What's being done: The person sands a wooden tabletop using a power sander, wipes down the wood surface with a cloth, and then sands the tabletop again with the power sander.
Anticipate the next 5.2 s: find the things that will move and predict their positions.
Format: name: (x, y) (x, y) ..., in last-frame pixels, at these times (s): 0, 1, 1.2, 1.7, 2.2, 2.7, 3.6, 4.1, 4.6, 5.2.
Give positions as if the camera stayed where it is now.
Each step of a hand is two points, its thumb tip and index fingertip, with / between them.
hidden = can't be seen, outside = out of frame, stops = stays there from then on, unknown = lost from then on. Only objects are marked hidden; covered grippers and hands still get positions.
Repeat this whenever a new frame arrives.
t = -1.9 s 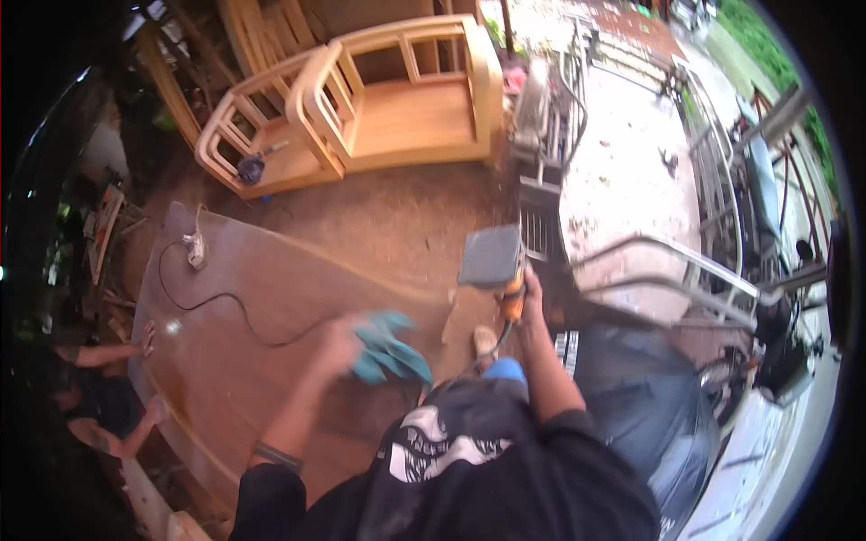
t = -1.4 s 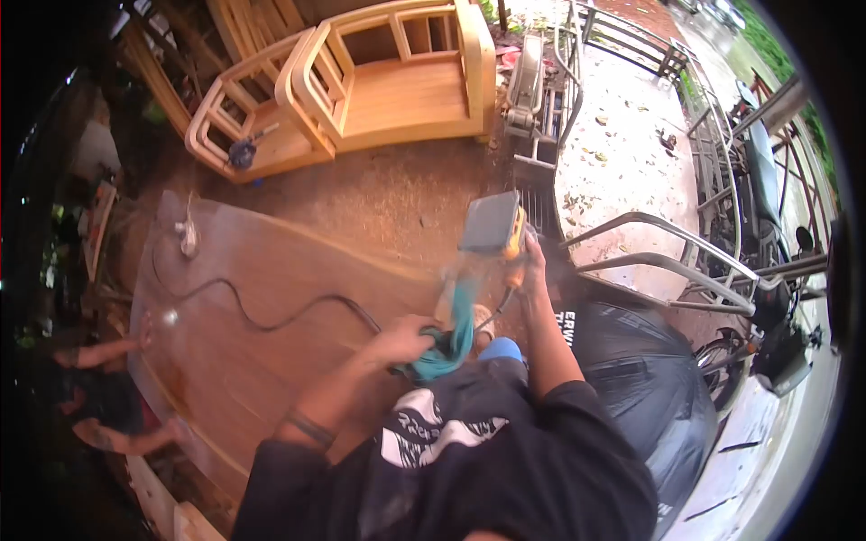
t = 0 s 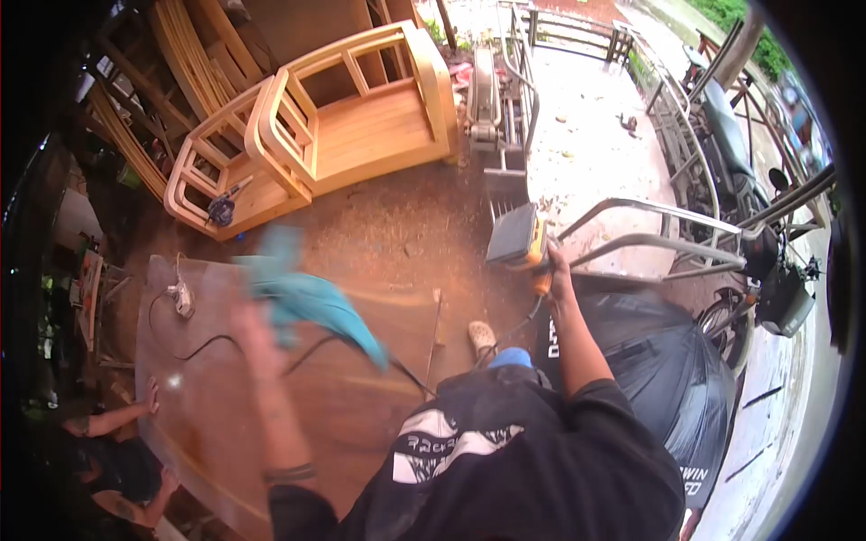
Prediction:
teal cloth: (303, 298) (391, 220) (383, 333) (443, 371) (491, 145) (685, 225) (650, 216) hidden hidden hidden
orange and gray power sander: (522, 243) (515, 251) (509, 254) (504, 258) (534, 302) (556, 340) (516, 277) (418, 294) (328, 218) (281, 281)
black power cord: (311, 352) (311, 352) (311, 352) (311, 352) (311, 352) (285, 370) (271, 380) (295, 404) (256, 445) (177, 364)
left hand: (269, 308)/(255, 293) (337, 341)/(325, 330) (372, 327)/(367, 317) (423, 337)/(417, 327) (482, 140)/(469, 113) (659, 268)/(648, 235) (439, 392)/(428, 385) (326, 457)/(328, 472) (331, 400)/(318, 409) (313, 250)/(267, 258)
right hand: (551, 246)/(538, 237) (539, 252)/(528, 245) (538, 245)/(526, 235) (532, 253)/(518, 244) (554, 305)/(546, 303) (569, 325)/(572, 326) (543, 273)/(524, 269) (437, 282)/(432, 279) (339, 207)/(337, 187) (288, 279)/(289, 276)

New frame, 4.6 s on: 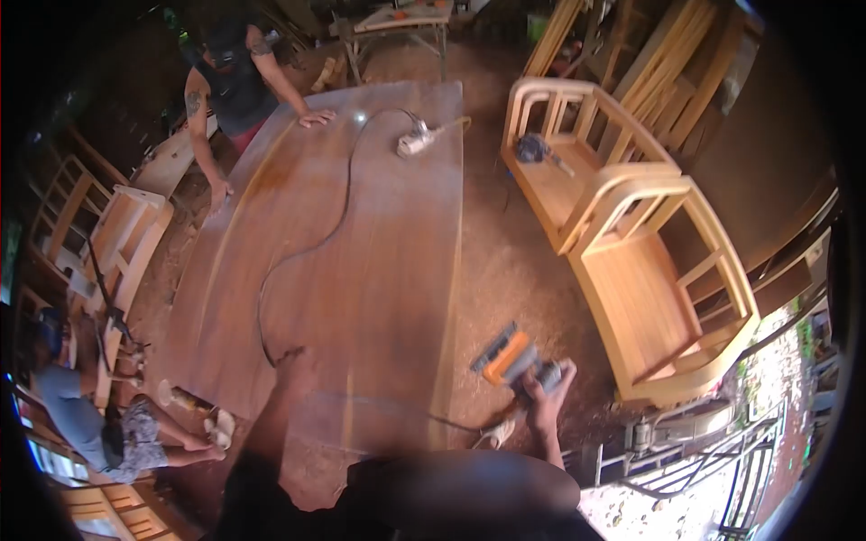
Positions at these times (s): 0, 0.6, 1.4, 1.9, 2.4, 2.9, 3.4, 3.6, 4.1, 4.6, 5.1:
orange and gray power sander: (514, 362) (429, 324) (407, 263) (419, 219) (413, 164) (409, 164) (412, 163) (416, 164) (421, 198) (439, 133) (443, 87)
white power strip: (415, 141) (415, 141) (415, 141) (415, 141) (416, 138) (403, 83) (329, 110) (318, 133) (325, 138) stops
black power cord: (277, 265) (339, 202) stops
left hand: (324, 368)/(315, 352) (469, 362)/(449, 311) (417, 278)/(395, 247) (432, 235)/(403, 207) (424, 171)/(400, 158) (420, 169)/(395, 160) (426, 167)/(399, 160) (430, 167)/(403, 162) (439, 204)/(412, 191) (456, 138)/(446, 127) (449, 95)/(439, 88)
right hand: (525, 380)/(555, 362) (436, 326)/(446, 314) (407, 277)/(407, 256) (440, 147)/(433, 127) (434, 120)/(428, 115) (419, 71)/(413, 66) (343, 97)/(337, 92) (336, 118)/(329, 115) (411, 106)/(407, 97) (522, 158)/(523, 155) (442, 82)/(439, 83)

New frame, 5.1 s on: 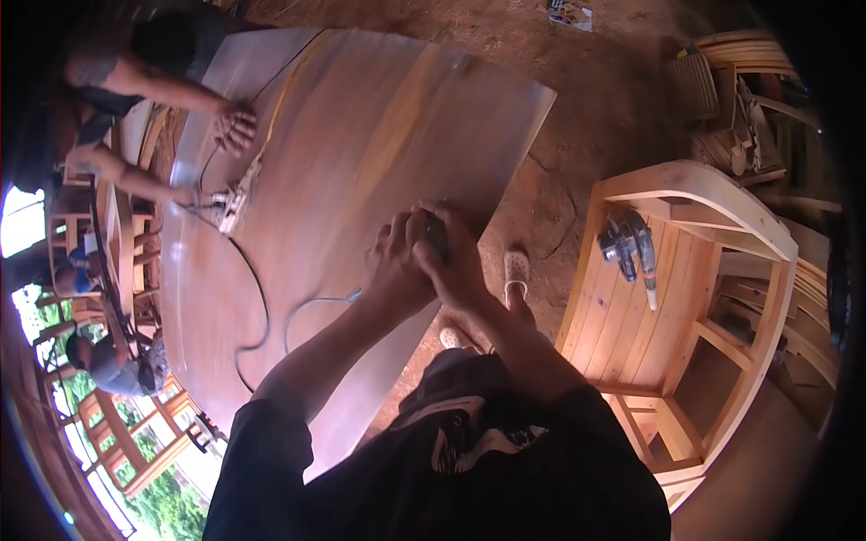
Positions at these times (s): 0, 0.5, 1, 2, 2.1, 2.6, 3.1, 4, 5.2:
orange and gray power sander: (429, 237) (528, 88) (520, 109) (383, 382) (372, 397) (318, 450) (320, 471) (390, 294) (478, 62)
left hand: (440, 256)/(425, 215) (541, 82)/(526, 62) (529, 103)/(510, 76) (388, 381)/(369, 353) (378, 397)/(355, 371) (328, 452)/(306, 441) (331, 480)/(310, 466) (403, 314)/(398, 284) (490, 53)/(471, 20)
right hand: (417, 244)/(427, 206) (540, 62)/(526, 51) (532, 73)/(515, 68) (381, 365)/(372, 347) (368, 382)/(362, 363) (316, 455)/(306, 435) (317, 482)/(303, 464) (392, 280)/(378, 274) (478, 18)/(462, 21)

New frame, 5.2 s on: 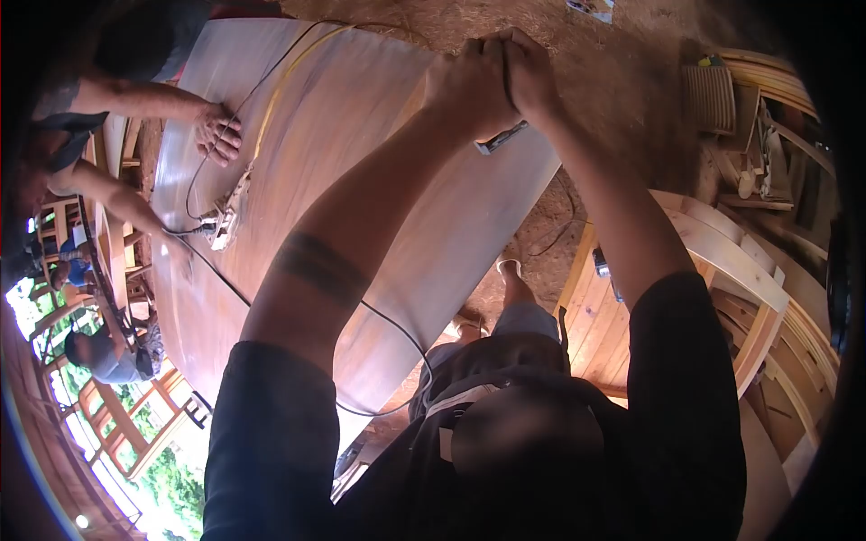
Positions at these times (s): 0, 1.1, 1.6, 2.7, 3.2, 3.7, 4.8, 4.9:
orange and gray power sander: (499, 103) (331, 410) (301, 442) (379, 243) (459, 88) (439, 75) (295, 358) (289, 373)
left hand: (515, 94)/(497, 46) (339, 409)/(324, 395) (305, 445)/(293, 438) (387, 252)/(381, 218) (471, 89)/(466, 34) (456, 58)/(445, 25) (309, 364)/(286, 342) (304, 378)/(281, 358)
right hand: (506, 45)/(486, 44) (318, 396)/(314, 392) (288, 439)/(286, 437) (376, 214)/(370, 211) (459, 34)/(449, 39) (433, 16)/(419, 19) (281, 344)/(280, 343) (276, 362)/(274, 361)

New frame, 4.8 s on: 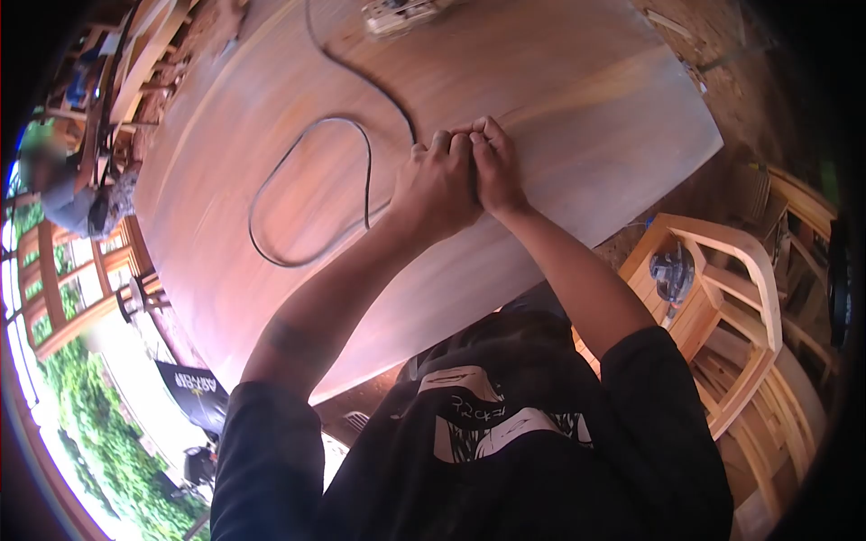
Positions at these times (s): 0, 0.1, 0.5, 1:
orange and gray power sander: (467, 169) (431, 192) (327, 288) (292, 295)
left hand: (478, 190)/(468, 142) (444, 213)/(432, 165) (338, 294)/(323, 266) (288, 308)/(277, 284)
right hand: (475, 133)/(461, 136) (436, 159)/(424, 162) (318, 265)/(313, 263) (268, 287)/(271, 286)

